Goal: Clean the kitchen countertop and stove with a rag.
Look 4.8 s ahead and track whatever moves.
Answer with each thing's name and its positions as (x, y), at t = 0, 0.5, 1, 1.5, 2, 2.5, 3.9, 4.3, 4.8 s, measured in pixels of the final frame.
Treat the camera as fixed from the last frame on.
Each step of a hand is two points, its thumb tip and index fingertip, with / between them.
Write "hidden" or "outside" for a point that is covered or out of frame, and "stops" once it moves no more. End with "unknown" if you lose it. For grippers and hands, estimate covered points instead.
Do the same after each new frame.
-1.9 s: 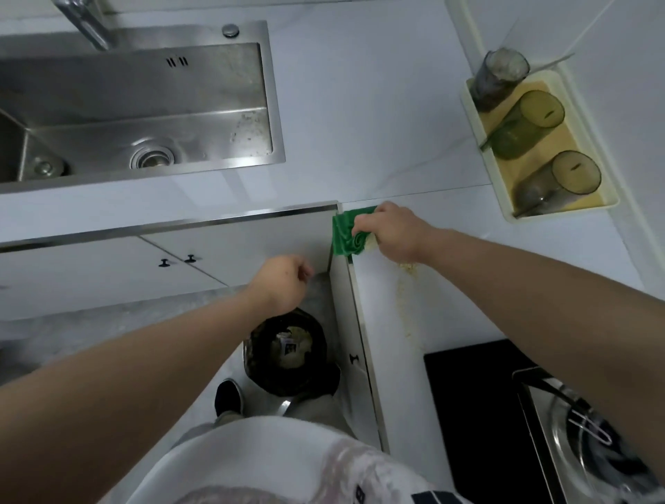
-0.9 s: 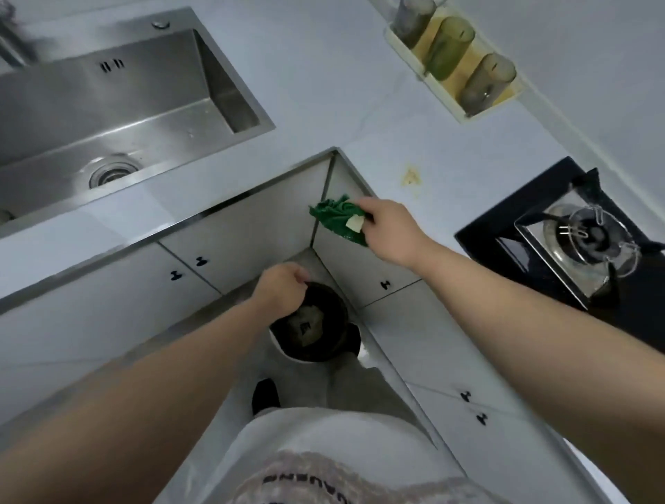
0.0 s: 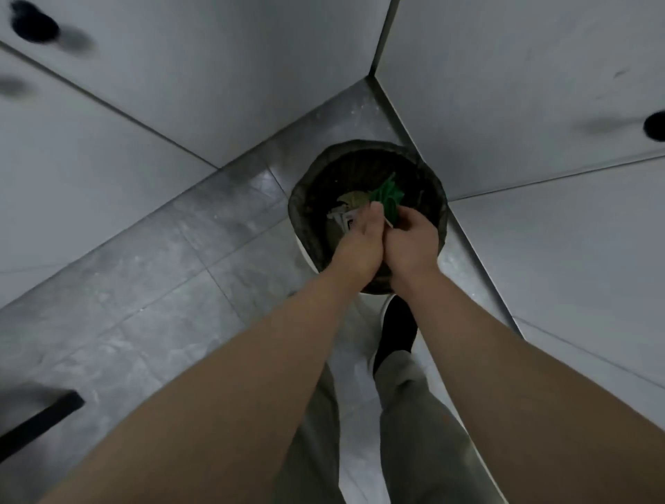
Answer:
green cleaning rag: (389, 197) (395, 209) (403, 211) (409, 215) stops
left hand: (381, 203)/(381, 215) (370, 201)/(368, 210) (387, 216)/(379, 200) (361, 212)/(365, 231) (368, 216)/(360, 220) (326, 208)/(343, 210) (362, 216)/(351, 204) (343, 220)/(323, 214) (316, 254)/(315, 259)
right hand: (374, 223)/(377, 210) (392, 226)/(392, 210) (396, 230)/(393, 214) (409, 228)/(410, 213) (416, 226)/(416, 210) stops

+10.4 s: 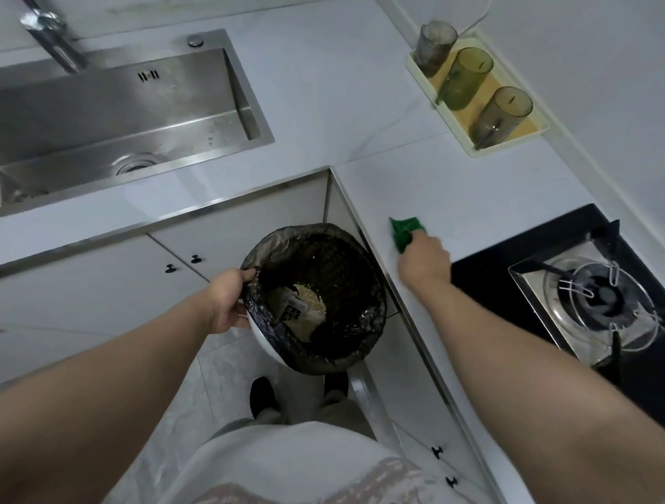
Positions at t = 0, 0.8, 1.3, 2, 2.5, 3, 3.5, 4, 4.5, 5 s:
green cleaning rag: (405, 232) (373, 207) (366, 208) (402, 294) (468, 256) (407, 309) (383, 337) (391, 355) (420, 331) (443, 339)
white waste basket with black liner: (315, 298) (312, 293) (312, 292) (320, 319) (329, 340) (341, 362) (345, 368) (348, 380) (350, 389) (357, 405)
left hand: (252, 274)/(266, 284) (253, 263)/(265, 275) (253, 263)/(266, 275) (268, 282)/(275, 297) (274, 304)/(283, 317) (282, 324)/(294, 336) (280, 339)/(294, 347) (282, 356)/(297, 363) (289, 358)/(304, 366) (296, 369)/(310, 378)
right hand: (410, 252)/(414, 240) (383, 229)/(380, 218) (385, 221)/(370, 210) (419, 305)/(403, 296) (495, 267)/(477, 241) (420, 333)/(406, 310) (409, 356)/(391, 336) (414, 361)/(400, 350) (445, 345)/(424, 331) (464, 363)/(446, 339)

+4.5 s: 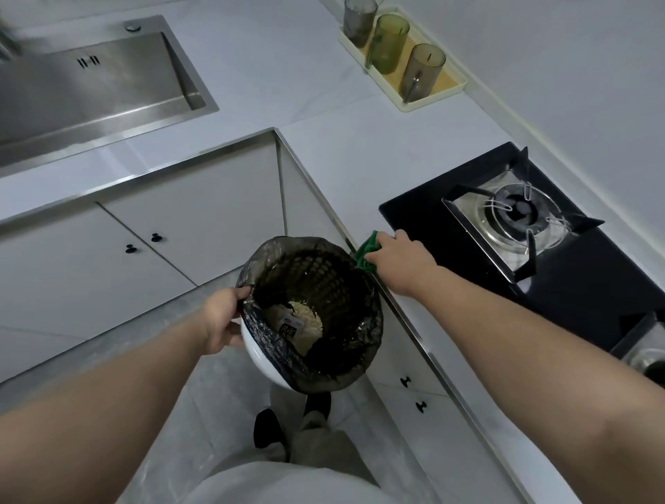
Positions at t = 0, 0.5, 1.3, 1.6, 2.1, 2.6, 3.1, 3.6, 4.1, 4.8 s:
green cleaning rag: (366, 254) (386, 257) (375, 291) (502, 259) (453, 292) (433, 301) (480, 309) (450, 374) (466, 269) (485, 286)
white waste basket with black liner: (310, 315) (317, 326) (330, 355) (338, 363) (345, 375) (345, 378) (348, 386) (360, 411) (368, 416) (371, 420)
left hand: (249, 292)/(264, 299) (255, 300)/(270, 309) (272, 324)/(284, 333) (276, 333)/(290, 344) (279, 356)/(293, 365) (281, 357)/(296, 365) (286, 356)/(301, 364) (301, 373)/(311, 383) (306, 380)/(317, 391) (307, 386)/(318, 397)
right hand: (388, 260)/(371, 255) (405, 272)/(390, 259) (405, 302)/(387, 272) (530, 282)/(515, 259) (474, 316)/(468, 302) (455, 322)/(452, 298) (450, 338)/(450, 338) (456, 401)/(458, 394) (493, 291)/(487, 277) (501, 316)/(497, 299)

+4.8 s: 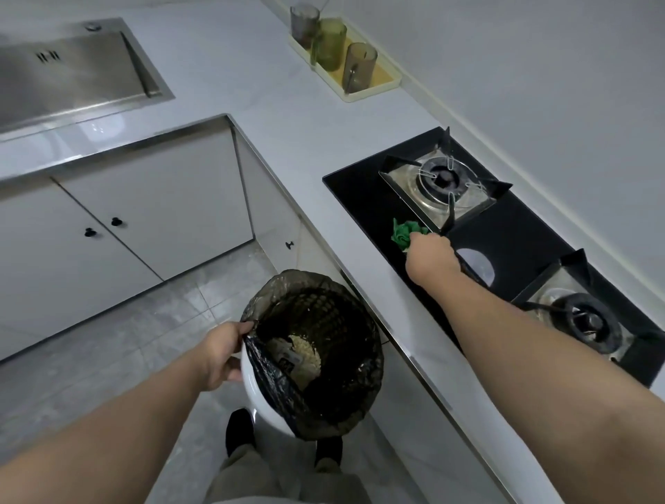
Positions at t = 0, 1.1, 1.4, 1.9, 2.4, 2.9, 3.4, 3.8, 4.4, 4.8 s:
green cleaning rag: (406, 233) (364, 184) (382, 193) (393, 280) (389, 241) (369, 234) (350, 258) (325, 275) (357, 249) (385, 209)
white waste basket with black liner: (312, 354) (291, 320) (290, 322) (285, 316) (286, 322) (292, 332) (291, 328) (290, 331) (294, 336) (296, 333)
left hand: (252, 327)/(263, 338) (232, 291)/(245, 303) (236, 293)/(247, 306) (235, 286)/(245, 297) (236, 295)/(243, 304) (244, 303)/(251, 313) (243, 299)/(252, 310) (245, 306)/(252, 317) (246, 307)/(253, 316) (244, 302)/(254, 311)
right hand: (419, 255)/(418, 244) (381, 202)/(382, 192) (390, 216)/(400, 207) (392, 254)/(394, 263) (392, 268)/(400, 256) (386, 252)/(384, 238) (360, 276)/(359, 253) (342, 293)/(336, 266) (377, 268)/(367, 247) (396, 238)/(395, 218)

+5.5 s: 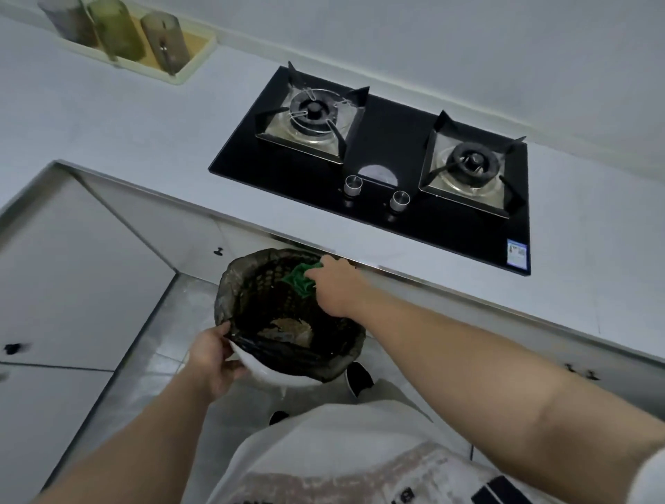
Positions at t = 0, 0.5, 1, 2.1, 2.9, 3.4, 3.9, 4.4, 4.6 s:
green cleaning rag: (301, 279) (355, 259) (439, 290) (549, 413) (460, 426) (455, 433) (471, 436) (478, 437) (497, 462)
white waste basket with black liner: (291, 317) (326, 328) (402, 352) (494, 437) (447, 425) (454, 429) stops
left hand: (231, 328)/(246, 328) (267, 336)/(281, 336) (340, 367)/(351, 366) (438, 423)/(445, 431) (410, 428)/(412, 426) (401, 419)/(392, 411) (468, 436)/(458, 420) (467, 420)/(452, 417) (494, 431)/(480, 427)
right hand: (326, 286)/(306, 273) (387, 268)/(359, 251) (471, 298)/(448, 288) (565, 430)/(545, 408) (462, 437)/(461, 429) (454, 445)/(454, 437) (463, 448)/(463, 440) (477, 448)/(477, 439) (499, 470)/(497, 464)

